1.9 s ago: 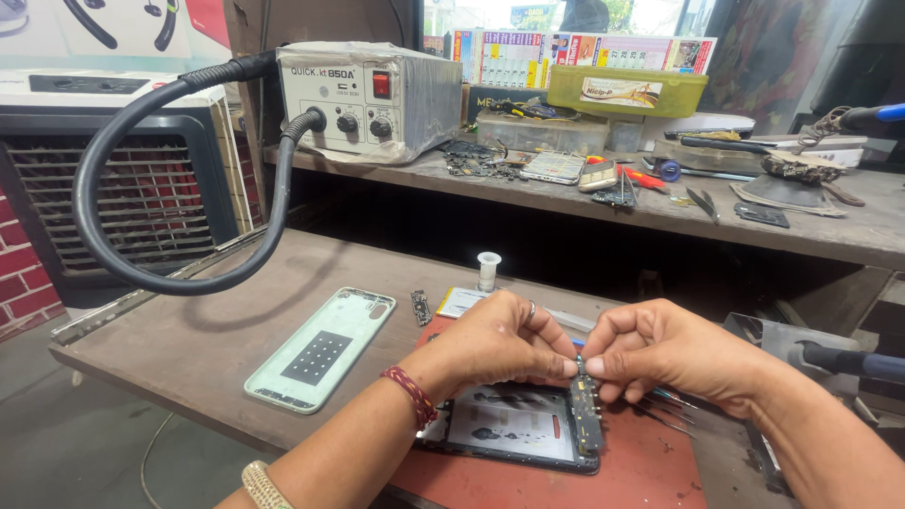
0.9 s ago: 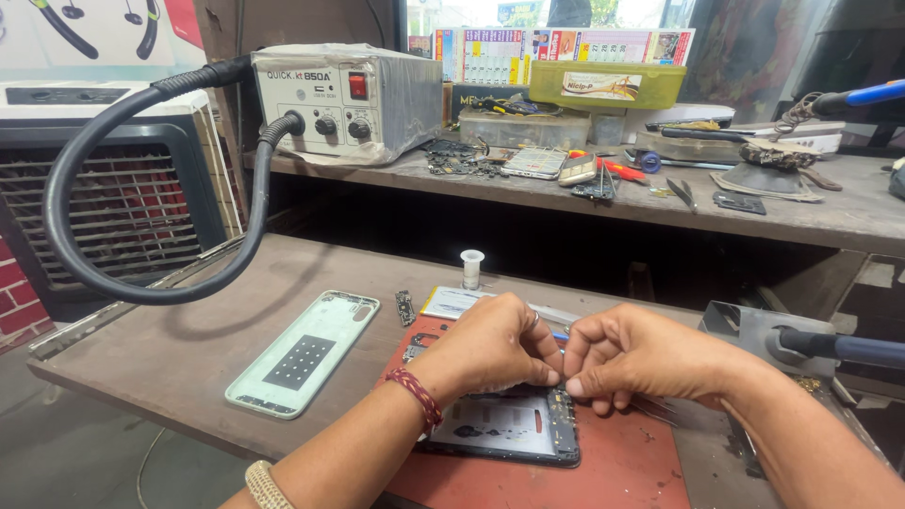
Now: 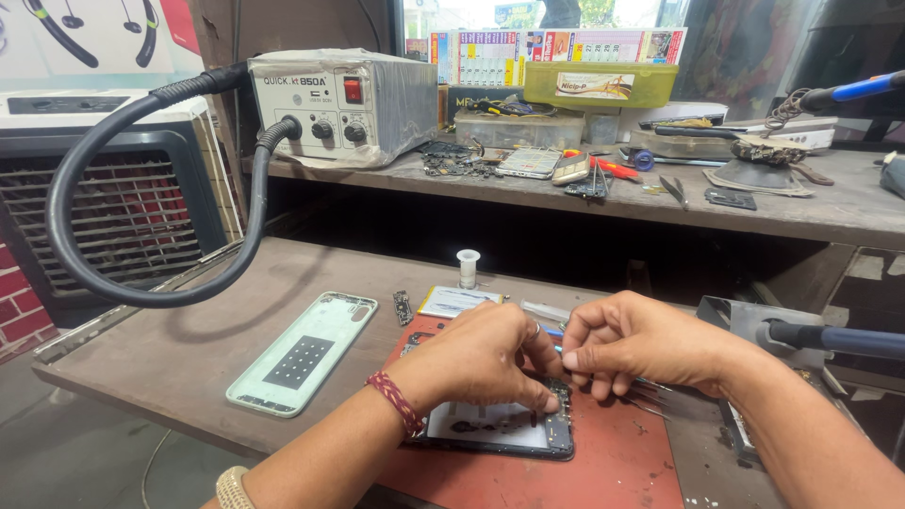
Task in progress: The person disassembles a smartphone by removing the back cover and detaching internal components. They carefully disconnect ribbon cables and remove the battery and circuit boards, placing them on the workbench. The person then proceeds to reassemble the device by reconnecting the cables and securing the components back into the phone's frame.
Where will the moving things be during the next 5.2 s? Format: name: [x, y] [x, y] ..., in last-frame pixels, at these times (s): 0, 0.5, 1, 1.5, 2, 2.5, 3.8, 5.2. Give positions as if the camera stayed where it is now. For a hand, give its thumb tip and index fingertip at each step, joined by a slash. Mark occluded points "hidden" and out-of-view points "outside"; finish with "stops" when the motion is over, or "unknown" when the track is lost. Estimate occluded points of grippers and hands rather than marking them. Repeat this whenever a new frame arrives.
narrow black circuit board with gold contacts: [557, 416] [558, 414] [559, 418] [558, 413] [559, 390] [558, 346] [554, 381] [556, 402]
left hand: [544, 412]/[546, 382] [547, 424]/[575, 388] [550, 423]/[569, 387] [548, 402]/[570, 382] [543, 368]/[559, 347] [542, 338]/[553, 311] [539, 337]/[543, 332] [546, 371]/[552, 355]
right hand: [561, 357]/[573, 366] [568, 346]/[578, 357] [568, 342]/[574, 353] [568, 342]/[574, 353] [572, 339]/[572, 348] [565, 321]/[564, 345] [559, 328]/[564, 341] [559, 366]/[582, 364]

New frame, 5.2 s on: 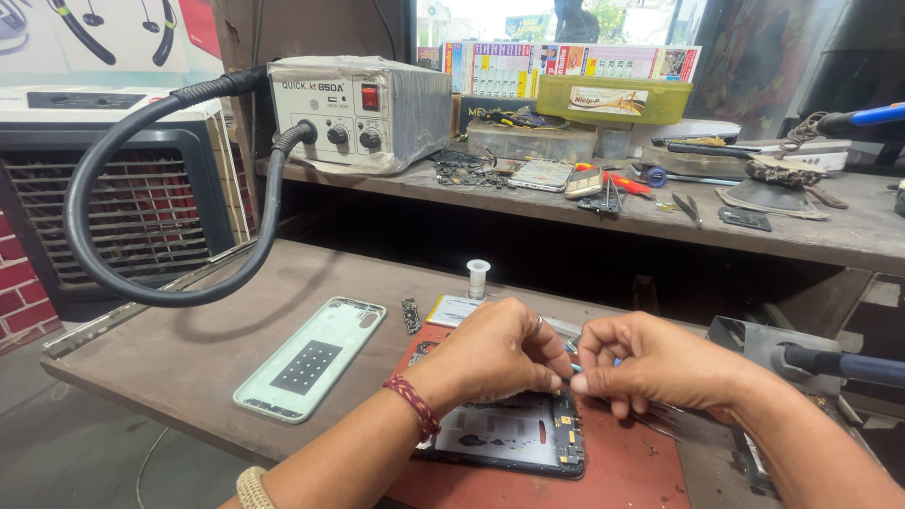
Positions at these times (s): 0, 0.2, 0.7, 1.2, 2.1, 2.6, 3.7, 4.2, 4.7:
narrow black circuit board with gold contacts: [566, 421] [566, 422] [569, 431] [570, 426] [572, 427] [572, 428] [503, 327] [441, 279] [438, 272]
left hand: [556, 389]/[563, 373] [552, 401]/[566, 376] [566, 450]/[581, 414] [574, 466]/[586, 413] [577, 464]/[581, 417] [575, 467]/[581, 417] [493, 291]/[501, 284] [425, 261]/[438, 249] [373, 246]/[377, 244]
right hand: [569, 384]/[593, 382] [576, 367]/[592, 373] [577, 364]/[589, 374] [578, 365]/[587, 373] [577, 367]/[585, 376] [577, 367]/[585, 377] [569, 356]/[572, 364] [480, 293]/[478, 289] [439, 270]/[436, 265]

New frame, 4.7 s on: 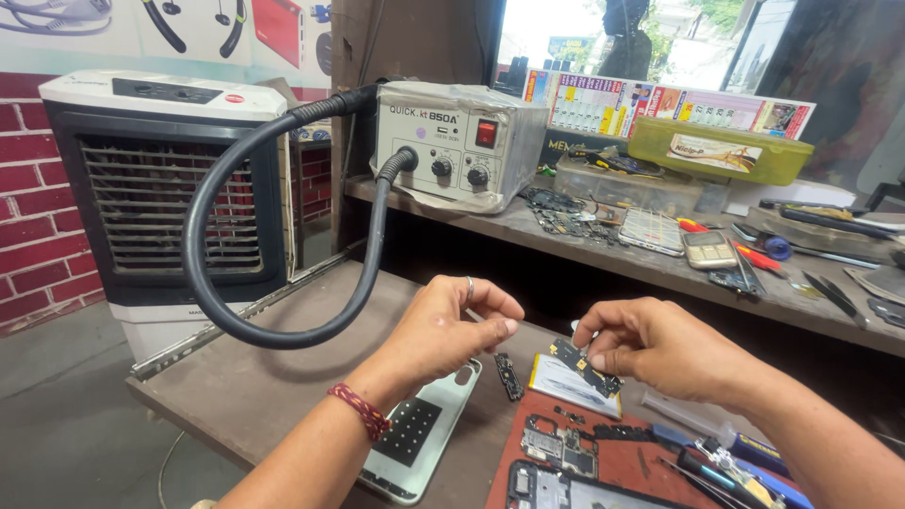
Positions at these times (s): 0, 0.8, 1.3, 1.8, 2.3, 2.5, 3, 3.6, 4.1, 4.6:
narrow black circuit board with gold contacts: [585, 368] [486, 373] [488, 386] stops
narrow circuit board with silver components: [508, 376] [508, 376] [508, 376] [518, 374] [533, 366] [573, 373] [663, 440] outside outside outside
left hand: [514, 327]/[513, 321] [481, 328]/[479, 330] [485, 329]/[493, 329] [493, 339]/[496, 335] [525, 350]/[528, 338] [575, 367]/[574, 361] [680, 449]/[676, 436] [741, 493]/[733, 495] [741, 501]/[734, 495] [745, 506]/[743, 486]
right hand: [583, 363]/[575, 353] [495, 359]/[488, 348] [515, 391]/[496, 338] [519, 365]/[505, 327] [548, 347]/[539, 316] [600, 354]/[588, 324] [707, 429]/[689, 412] [763, 503]/[741, 476] outside/[741, 488] [765, 490]/[739, 478]

